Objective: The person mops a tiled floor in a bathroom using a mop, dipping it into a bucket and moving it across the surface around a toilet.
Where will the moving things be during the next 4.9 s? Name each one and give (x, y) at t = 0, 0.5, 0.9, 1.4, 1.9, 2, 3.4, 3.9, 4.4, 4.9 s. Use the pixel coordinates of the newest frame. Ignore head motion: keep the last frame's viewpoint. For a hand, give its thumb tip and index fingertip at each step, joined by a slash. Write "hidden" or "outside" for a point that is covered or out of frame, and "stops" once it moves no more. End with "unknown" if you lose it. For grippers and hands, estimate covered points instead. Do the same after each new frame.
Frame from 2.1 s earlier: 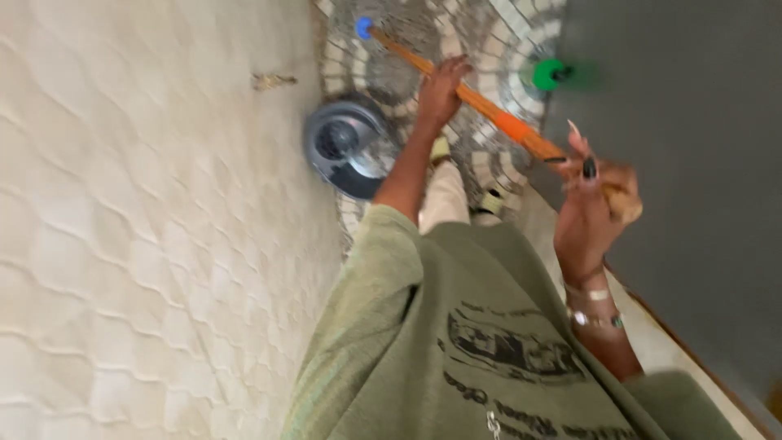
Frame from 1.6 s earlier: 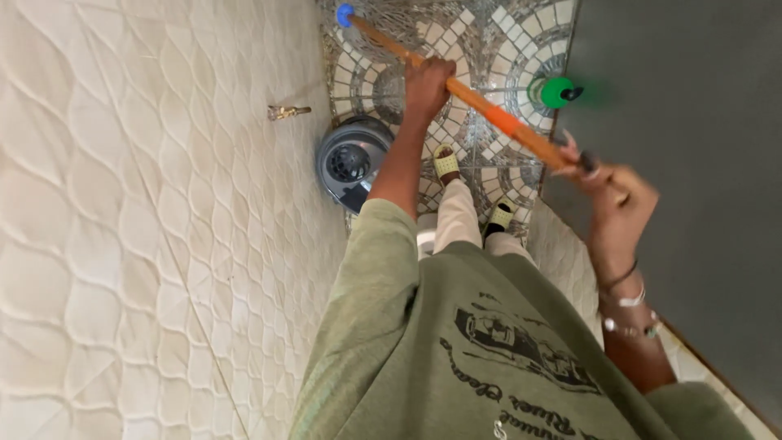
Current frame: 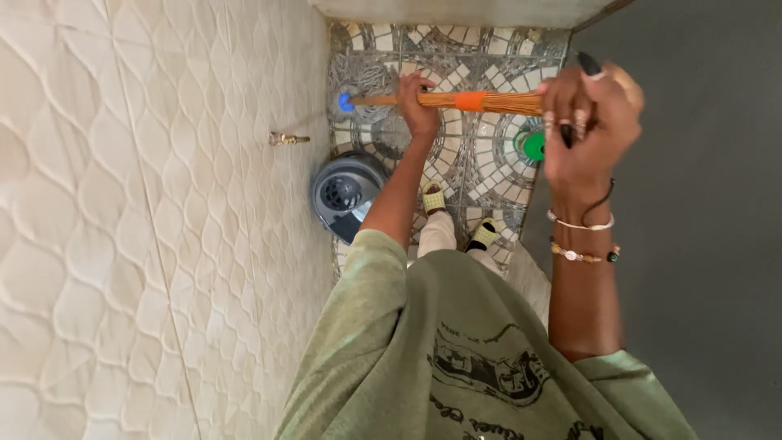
string mop with orange wooden handle: (418, 100) (477, 61) (552, 82) (598, 105) (543, 113) (535, 114) (470, 158) (540, 162) (590, 175) (539, 199)
left hand: (430, 93)/(430, 85) (490, 66)/(500, 48) (561, 88)/(562, 84) (592, 119)/(597, 114) (542, 136)/(545, 129) (537, 139)/(541, 132) (493, 155)/(483, 142) (558, 146)/(554, 141) (608, 179)/(596, 175) (563, 219)/(561, 208)
right hand: (600, 71)/(583, 125) (710, 123)/(678, 171) outside/(745, 225) outside/(758, 251) (686, 247)/(647, 247) (691, 248)/(649, 250) (616, 219)/(593, 243) (754, 269)/(701, 296) outside/(719, 337) (703, 348)/(649, 343)

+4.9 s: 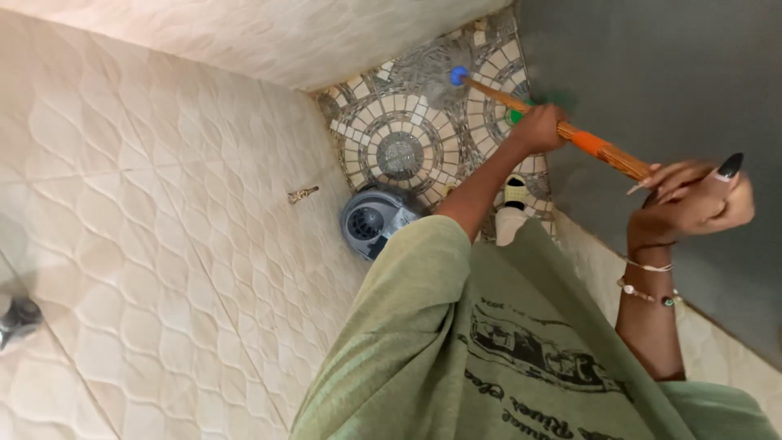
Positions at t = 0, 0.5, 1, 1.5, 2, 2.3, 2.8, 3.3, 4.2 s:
string mop with orange wooden handle: (533, 115) (491, 131) (455, 143) (472, 130) (544, 75) (580, 64) (574, 92) (507, 121) (538, 132)
left hand: (567, 133)/(562, 125) (525, 144)/(521, 140) (489, 145)/(484, 146) (467, 112)/(450, 99) (547, 61)/(524, 52) (606, 66)/(585, 45) (606, 103)/(601, 101) (532, 131)/(530, 129) (557, 121)/(533, 102)
right hand: (711, 164)/(668, 188) (683, 150)/(653, 174) (614, 135)/(605, 158) (600, 127)/(597, 142) (730, 98)/(710, 128) (770, 113)/(731, 140) outside/(778, 131) (726, 120)/(702, 136) (714, 134)/(713, 154)

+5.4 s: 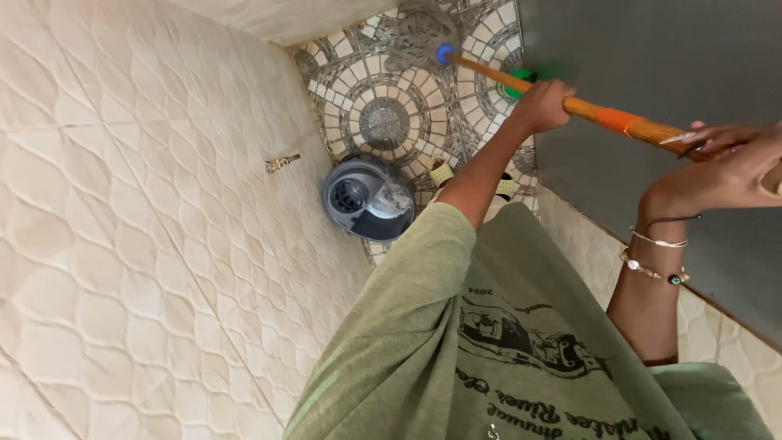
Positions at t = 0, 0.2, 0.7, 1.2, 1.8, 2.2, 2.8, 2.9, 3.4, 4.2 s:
string mop with orange wooden handle: (535, 93) (515, 100) (463, 123) (501, 136) (552, 127) (549, 135) (479, 167) (467, 168) (493, 150) (527, 70)
left hand: (563, 105)/(562, 104) (548, 110)/(551, 105) (487, 130)/(486, 127) (522, 118)/(487, 109) (568, 113)/(551, 103) (564, 132)/(558, 127) (500, 171)/(496, 162) (487, 175)/(480, 163) (515, 133)/(506, 129) (555, 95)/(556, 88)
right hand: (761, 144)/(715, 142) (754, 136)/(714, 135) (636, 123)/(623, 140) (651, 156)/(647, 181) (681, 177)/(679, 201) (684, 178)/(684, 198) (607, 199)/(602, 205) (586, 195)/(579, 202) (645, 164)/(640, 188) (670, 144)/(653, 161)

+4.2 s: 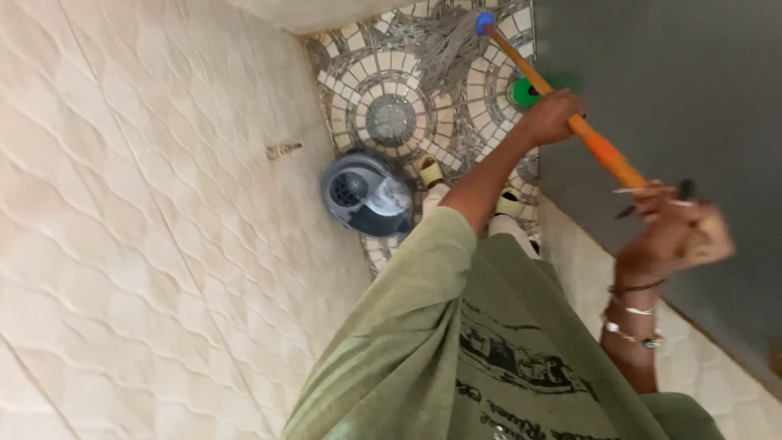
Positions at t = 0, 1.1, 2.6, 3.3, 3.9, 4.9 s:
string mop with orange wooden handle: (550, 98) (478, 108) (583, 65) (552, 83) (490, 129) (438, 135)
left hand: (575, 125)/(577, 118) (505, 135)/(505, 131) (563, 71)/(553, 53) (553, 114)/(550, 101) (509, 155)/(508, 151) (467, 133)/(458, 128)
right hand: (688, 196)/(669, 211) (630, 179)/(620, 193) (681, 146)/(682, 160) (619, 171)/(602, 178) (662, 191)/(648, 203) (572, 128)/(573, 145)

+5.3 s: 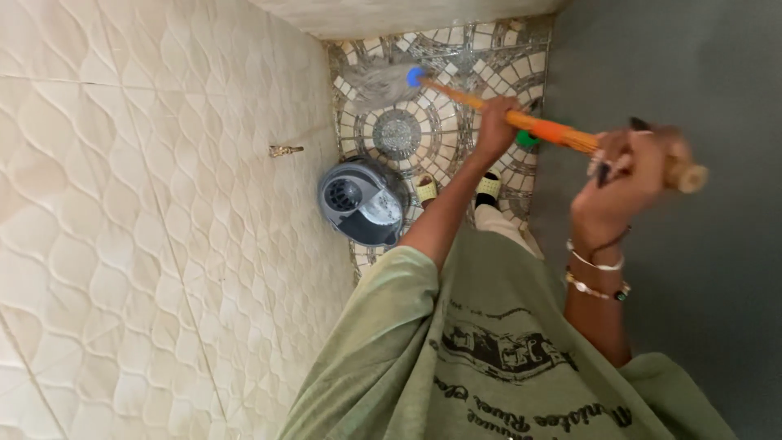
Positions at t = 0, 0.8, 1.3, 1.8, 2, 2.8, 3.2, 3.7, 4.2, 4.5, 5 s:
string mop with orange wooden handle: (486, 110) (542, 143) (443, 141) (377, 114) (377, 103) (373, 132) (412, 120) (504, 90) (533, 124) (516, 139) (458, 162)
left hand: (526, 111)/(518, 111) (571, 174)/(569, 170) (471, 167)/(476, 155) (409, 141)/(411, 133) (413, 123)/(411, 119) (405, 128)/(393, 118) (440, 115)/(433, 109) (526, 95)/(520, 91) (544, 142)/(539, 132) (541, 155)/(532, 148) (487, 177)/(483, 174)
right hand: (638, 131)/(642, 150) (729, 233)/(688, 249) (559, 199)/(557, 210) (453, 164)/(454, 171) (443, 133)/(446, 148) (421, 138)/(420, 151) (458, 133)/(461, 149) (545, 142)/(546, 160) (545, 174)/(544, 192) (598, 165)/(585, 180) (589, 182)/(588, 198)

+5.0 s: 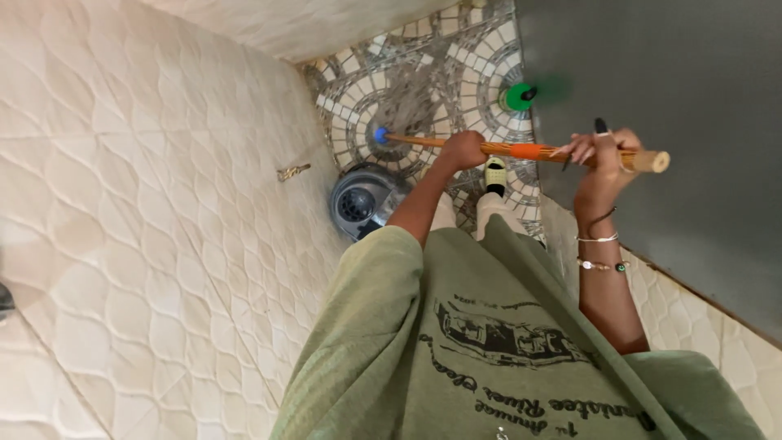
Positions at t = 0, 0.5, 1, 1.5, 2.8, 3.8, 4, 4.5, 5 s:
string mop with orange wooden handle: (457, 144) (432, 145) (519, 112) (546, 137) (565, 152) (501, 219) (503, 215) (534, 199) (481, 153)
left hand: (483, 154)/(478, 152) (453, 137)/(448, 133) (537, 92)/(532, 94) (564, 130)/(557, 131) (575, 141)/(564, 141) (499, 215)/(493, 212) (495, 212)/(485, 204) (503, 162)/(510, 170) (475, 134)/(476, 137)
right hand: (603, 129)/(606, 145) (547, 115)/(547, 133) (663, 94)/(662, 124) (705, 107)/(702, 126) (681, 172)/(686, 197) (555, 301)/(571, 307) (567, 305)/(582, 310) (685, 278)/(664, 298) (610, 228)/(595, 253)

